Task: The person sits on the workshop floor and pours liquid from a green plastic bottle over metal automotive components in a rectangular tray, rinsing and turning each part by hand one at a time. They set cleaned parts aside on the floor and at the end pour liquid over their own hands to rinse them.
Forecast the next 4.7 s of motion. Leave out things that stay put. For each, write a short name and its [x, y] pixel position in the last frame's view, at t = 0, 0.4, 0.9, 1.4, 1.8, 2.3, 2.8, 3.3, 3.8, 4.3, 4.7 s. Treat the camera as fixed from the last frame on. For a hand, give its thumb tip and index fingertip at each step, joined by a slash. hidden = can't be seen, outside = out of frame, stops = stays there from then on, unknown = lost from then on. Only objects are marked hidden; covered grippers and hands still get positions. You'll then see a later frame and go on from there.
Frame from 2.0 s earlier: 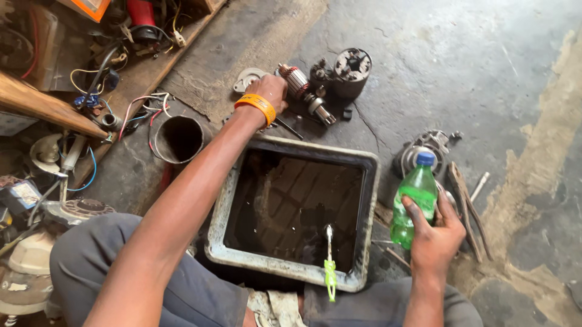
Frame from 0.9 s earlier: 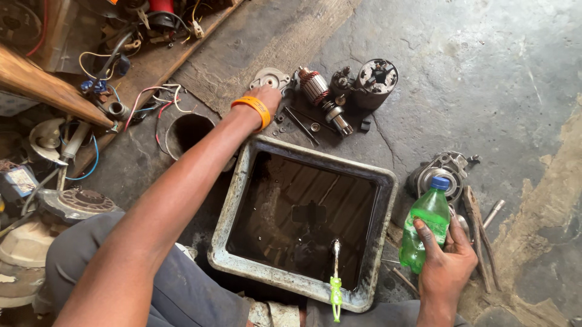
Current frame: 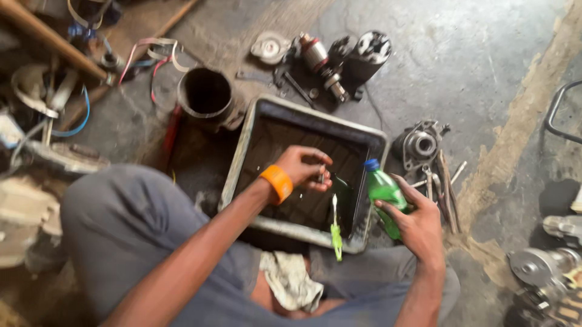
green plastic bottle with blue cap: [387, 198] [377, 213] [378, 207] [372, 211] [371, 211] [363, 213] [370, 205] stops
small metal bolts: [322, 176] [326, 170] [329, 176] [330, 178] stops
left hand: [322, 169]/[328, 164] [328, 176]/[331, 165] [329, 174]/[338, 169] [330, 176]/[338, 169] [331, 177]/[334, 171] [328, 171]/[337, 170] [333, 180]/[339, 172] [337, 181]/[338, 175] stops
right hand: [379, 204]/[395, 174] [374, 227]/[382, 195] [380, 222]/[382, 191] [374, 222]/[377, 191] [374, 225]/[376, 194] [369, 227]/[367, 195] [373, 219]/[376, 189] stops

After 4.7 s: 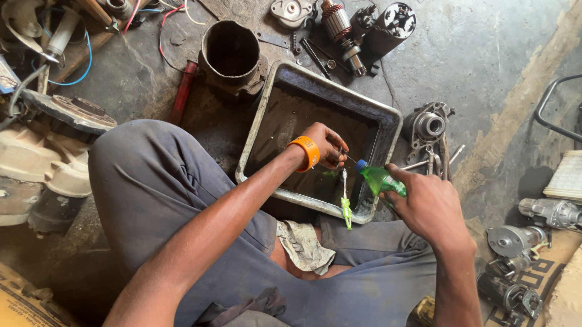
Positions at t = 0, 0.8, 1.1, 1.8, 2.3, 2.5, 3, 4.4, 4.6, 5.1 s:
green plastic bottle with blue cap: [383, 182] [379, 186] [379, 189] [380, 183] [374, 187] [372, 190] [408, 156] [417, 157] [415, 156] [408, 159]
small metal bolts: [340, 154] [337, 155] [334, 155] [335, 154] [333, 156] [331, 156] [347, 124] hidden [308, 68] [308, 68]
left hand: [340, 157]/[345, 152] [338, 158]/[340, 153] [334, 155]/[339, 151] [338, 160]/[338, 154] [335, 158]/[335, 153] [332, 157]/[332, 153] [345, 129]/[352, 111] [298, 38]/[297, 41] [288, 49]/[288, 49] [300, 26]/[301, 27]
right hand: [387, 193]/[389, 166] [384, 198]/[385, 170] [385, 200]/[385, 174] [386, 194]/[386, 167] [377, 197]/[378, 173] [374, 201]/[374, 176] [399, 159]/[419, 135] [414, 154]/[429, 141] [411, 155]/[425, 141] [406, 156]/[421, 143]

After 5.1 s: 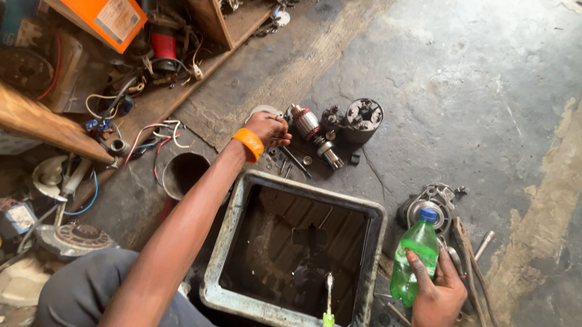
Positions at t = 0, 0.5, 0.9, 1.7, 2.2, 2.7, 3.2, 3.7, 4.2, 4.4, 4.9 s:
green plastic bottle with blue cap: [416, 258] [417, 257] [417, 257] [415, 256] [415, 254] [416, 256] [417, 257] [408, 259] [413, 262] [413, 262] [395, 285]
left hand: [284, 128]/[286, 129] [266, 156]/[271, 155] [266, 156]/[276, 158] [264, 110]/[270, 107] [257, 146]/[253, 136] [245, 135]/[245, 134] [265, 180]/[277, 186] [293, 150]/[293, 160] [274, 140]/[276, 139] [296, 145]/[286, 138] [316, 225]/[320, 236]
right hand: [410, 254]/[430, 236] [412, 256]/[431, 237] [412, 255]/[432, 237] [411, 255]/[429, 237] [411, 254]/[429, 235] [410, 254]/[430, 236] [411, 255]/[430, 235] [401, 260]/[418, 237] [407, 263]/[426, 240] [406, 263]/[426, 239] [385, 286]/[403, 251]

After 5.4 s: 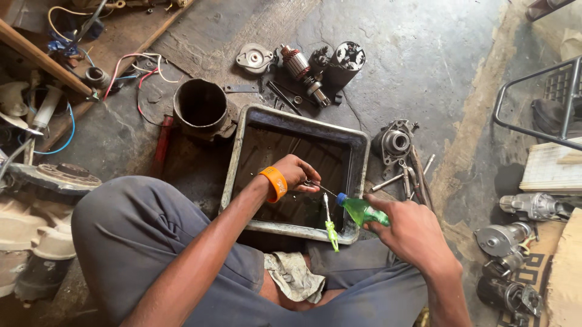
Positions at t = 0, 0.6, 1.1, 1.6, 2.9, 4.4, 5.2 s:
left hand: [304, 183]/[320, 179] [309, 181]/[317, 183] [315, 179]/[316, 184] [313, 177]/[318, 183] [314, 187]/[315, 185] stops

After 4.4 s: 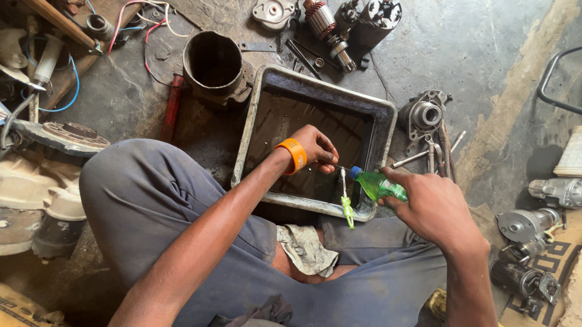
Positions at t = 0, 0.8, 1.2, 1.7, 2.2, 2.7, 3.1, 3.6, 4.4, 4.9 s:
left hand: [333, 158]/[335, 158] [329, 156]/[335, 158] [328, 161]/[338, 157] [333, 160]/[337, 164] [326, 170]/[335, 166] [330, 158]/[336, 162] [333, 160]/[336, 162] [333, 162]/[337, 164] [327, 156]/[334, 162] [331, 156]/[335, 161]

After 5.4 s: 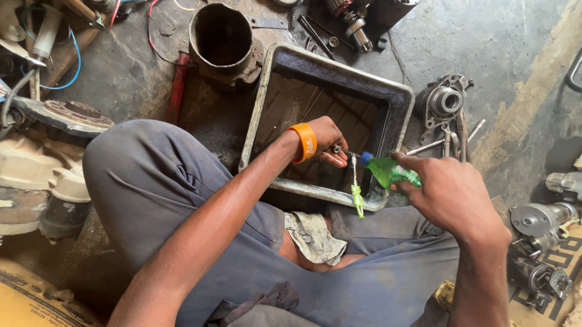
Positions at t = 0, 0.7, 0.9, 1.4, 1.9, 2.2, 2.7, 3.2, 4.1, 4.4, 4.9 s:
green plastic bottle with blue cap: [393, 174] [390, 175] [391, 172] [393, 172] [392, 170] [385, 163] [420, 148] stops
left hand: [342, 143]/[346, 150] [343, 142]/[346, 149] [337, 146]/[344, 149] [339, 147]/[346, 148] [341, 143]/[343, 147] [335, 144]/[338, 144] [326, 95]/[340, 93] [294, 92]/[298, 90] [302, 120]/[309, 115] [309, 130]/[318, 126] [292, 23]/[298, 23]
right hand: [398, 186]/[398, 157] [396, 185]/[394, 157] [400, 183]/[398, 158] [403, 182]/[399, 158] [402, 179]/[396, 158] [389, 176]/[390, 148] [413, 151]/[430, 128] [420, 147]/[443, 128] [418, 146]/[436, 128] stops

